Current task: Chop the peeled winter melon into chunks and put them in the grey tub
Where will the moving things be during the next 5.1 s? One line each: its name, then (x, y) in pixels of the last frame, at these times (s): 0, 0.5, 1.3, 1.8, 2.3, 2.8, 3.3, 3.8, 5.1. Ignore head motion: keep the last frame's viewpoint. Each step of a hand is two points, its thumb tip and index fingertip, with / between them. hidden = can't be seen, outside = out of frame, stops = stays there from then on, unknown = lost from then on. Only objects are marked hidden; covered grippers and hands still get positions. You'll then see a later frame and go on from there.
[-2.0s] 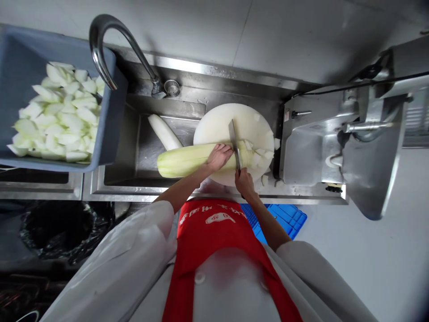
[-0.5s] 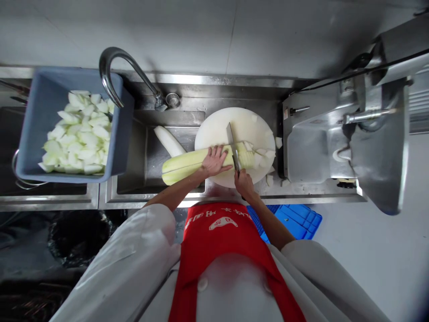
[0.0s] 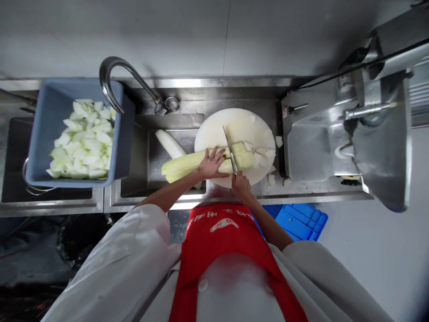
steel cleaver: (230, 150) (231, 150) (266, 163) (190, 147) (99, 153) (238, 138) (275, 193) (262, 178) (118, 174)
long peeled winter melon slab: (197, 165) (198, 164) (206, 146) stops
first bunch of melon chunks: (259, 158) (259, 158) (259, 158) (177, 136) (77, 143) hidden hidden hidden hidden
second bunch of melon chunks: (243, 157) (243, 157) (243, 157) (243, 157) (243, 157) (243, 157) (247, 154) (252, 155) (93, 148)
left hand: (228, 174)/(226, 157) (222, 176)/(227, 149) (234, 138)/(220, 117) (212, 183)/(214, 156) (99, 159)/(89, 145) (106, 153)/(115, 143) (250, 159)/(245, 145) (260, 162)/(253, 146) (100, 147)/(88, 139)
right hand: (234, 175)/(236, 176) (236, 175)/(237, 176) (277, 198)/(279, 198) (223, 173)/(228, 168) (123, 156)/(125, 152) (249, 179)/(254, 184) (274, 216)/(270, 224) (262, 193)/(258, 200) (119, 192)/(128, 196)

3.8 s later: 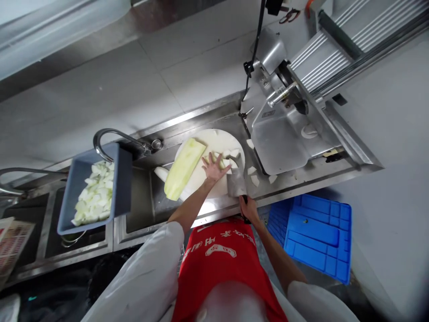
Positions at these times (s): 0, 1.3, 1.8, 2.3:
steel cleaver: (236, 181) (105, 206) (79, 226) (166, 187)
second bunch of melon chunks: (225, 163) (93, 191) (72, 189) hidden
left hand: (230, 166)/(220, 154) (95, 189)/(89, 186) (71, 199)/(72, 190) (78, 187)/(86, 181)
right hand: (239, 195)/(240, 203) (107, 221)/(115, 224) (91, 228)/(95, 231) (173, 229)/(181, 232)

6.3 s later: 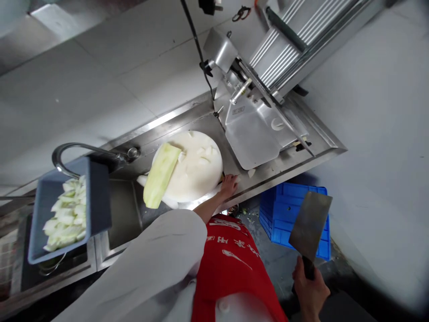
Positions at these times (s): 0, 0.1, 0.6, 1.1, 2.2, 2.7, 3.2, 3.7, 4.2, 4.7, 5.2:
steel cleaver: (310, 225) (308, 224) (305, 221) (306, 221) (267, 192) (222, 164) (224, 165) (217, 153) (200, 170) (193, 175) (78, 223)
third bunch of melon chunks: (207, 155) (207, 155) (207, 155) (207, 155) (207, 155) (207, 155) (207, 155) (201, 154) (195, 161) (190, 165) (74, 206)
small white melon piece: (251, 173) (251, 173) (251, 173) (251, 173) (184, 177) hidden hidden hidden hidden hidden hidden
left hand: (237, 185)/(238, 178) (237, 185)/(238, 177) (206, 167)/(204, 160) (227, 191)/(230, 185) (188, 176)/(189, 172) (193, 167)/(194, 155) (201, 135)/(201, 134) (200, 168)/(200, 154) (207, 168)/(198, 156) (202, 175)/(193, 160) (76, 208)/(59, 205)
right hand: (300, 257)/(300, 266) (298, 256)/(299, 266) (295, 254)/(298, 266) (296, 254)/(296, 261) (273, 228)/(276, 228) (226, 176)/(232, 176) (230, 183)/(235, 192) (223, 165)/(229, 172) (206, 181)/(211, 186) (198, 193)/(206, 199) (83, 231)/(96, 229)

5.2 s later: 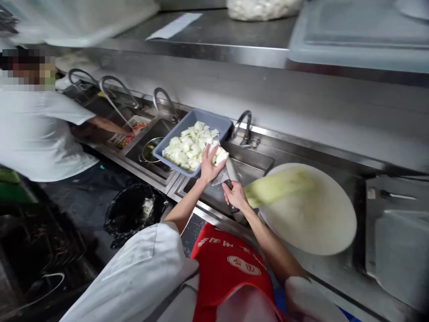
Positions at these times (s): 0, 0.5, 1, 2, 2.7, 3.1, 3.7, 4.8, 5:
steel cleaver: (222, 174) (235, 167) (359, 248) (334, 209) (335, 205) (343, 214) (328, 197) (336, 210) (326, 202)
long peeled winter melon slab: (278, 188) (278, 188) (273, 187) (286, 204) (284, 203) stops
third bunch of melon chunks: (219, 155) (187, 140) hidden hidden hidden hidden hidden hidden hidden
left hand: (225, 161)/(217, 147) (186, 141)/(187, 138) (280, 203)/(285, 179) (290, 223)/(304, 199) (328, 206)/(323, 206) (328, 207)/(323, 207) (327, 206)/(321, 207) stops
right hand: (222, 184)/(226, 191) (239, 201)/(243, 204) (353, 288)/(349, 287) (349, 243)/(344, 238) (351, 237)/(346, 236) (365, 250)/(362, 253) (343, 227)/(341, 228) (355, 240)/(354, 245) (340, 231)/(339, 233)

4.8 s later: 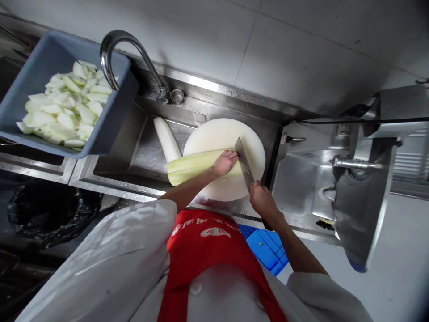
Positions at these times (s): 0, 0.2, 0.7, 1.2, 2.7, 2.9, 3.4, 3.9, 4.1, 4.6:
steel cleaver: (244, 164) (241, 157) (241, 158) (236, 153) (233, 154) (234, 153) (234, 158) (235, 159) (236, 165) (229, 150)
left hand: (238, 160)/(237, 161) (238, 160)/(238, 161) (237, 160)/(236, 162) (234, 161)/(234, 162) (232, 161)/(232, 163) (231, 160)/(231, 162) (231, 161)/(231, 161) (229, 161)/(229, 161) (228, 161)/(229, 161) (216, 180)/(222, 156)
right hand: (252, 187)/(252, 190) (246, 181)/(247, 181) (248, 184)/(250, 185) (241, 175)/(242, 175) (237, 179)/(239, 179) (239, 178)/(240, 178) (240, 181)/(242, 182) (241, 183)/(243, 183) (242, 186)/(244, 188) (233, 174)/(234, 174)

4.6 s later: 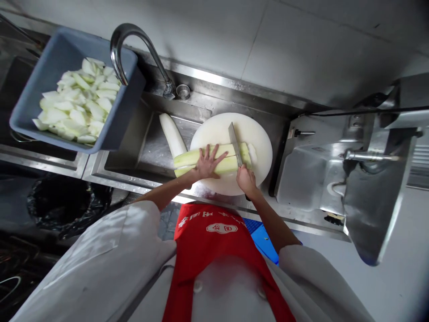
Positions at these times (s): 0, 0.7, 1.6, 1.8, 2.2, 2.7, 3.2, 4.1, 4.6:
steel cleaver: (235, 145) (237, 149) (249, 158) (247, 158) (240, 146) (243, 157) (235, 146) (234, 147) (240, 159)
left hand: (223, 175)/(228, 151) (218, 175)/(228, 150) (237, 165)/(239, 159) (237, 165)/(240, 159) (237, 164)/(239, 159) (237, 164)/(240, 159) (235, 160)/(235, 158) stops
right hand: (240, 169)/(241, 170) (242, 176)/(243, 175) (256, 182)/(257, 183) (257, 183)/(259, 184) (245, 169)/(247, 170) (252, 182)/(253, 184) (244, 170)/(244, 170) (241, 171)/(242, 172) (249, 184)/(251, 186)

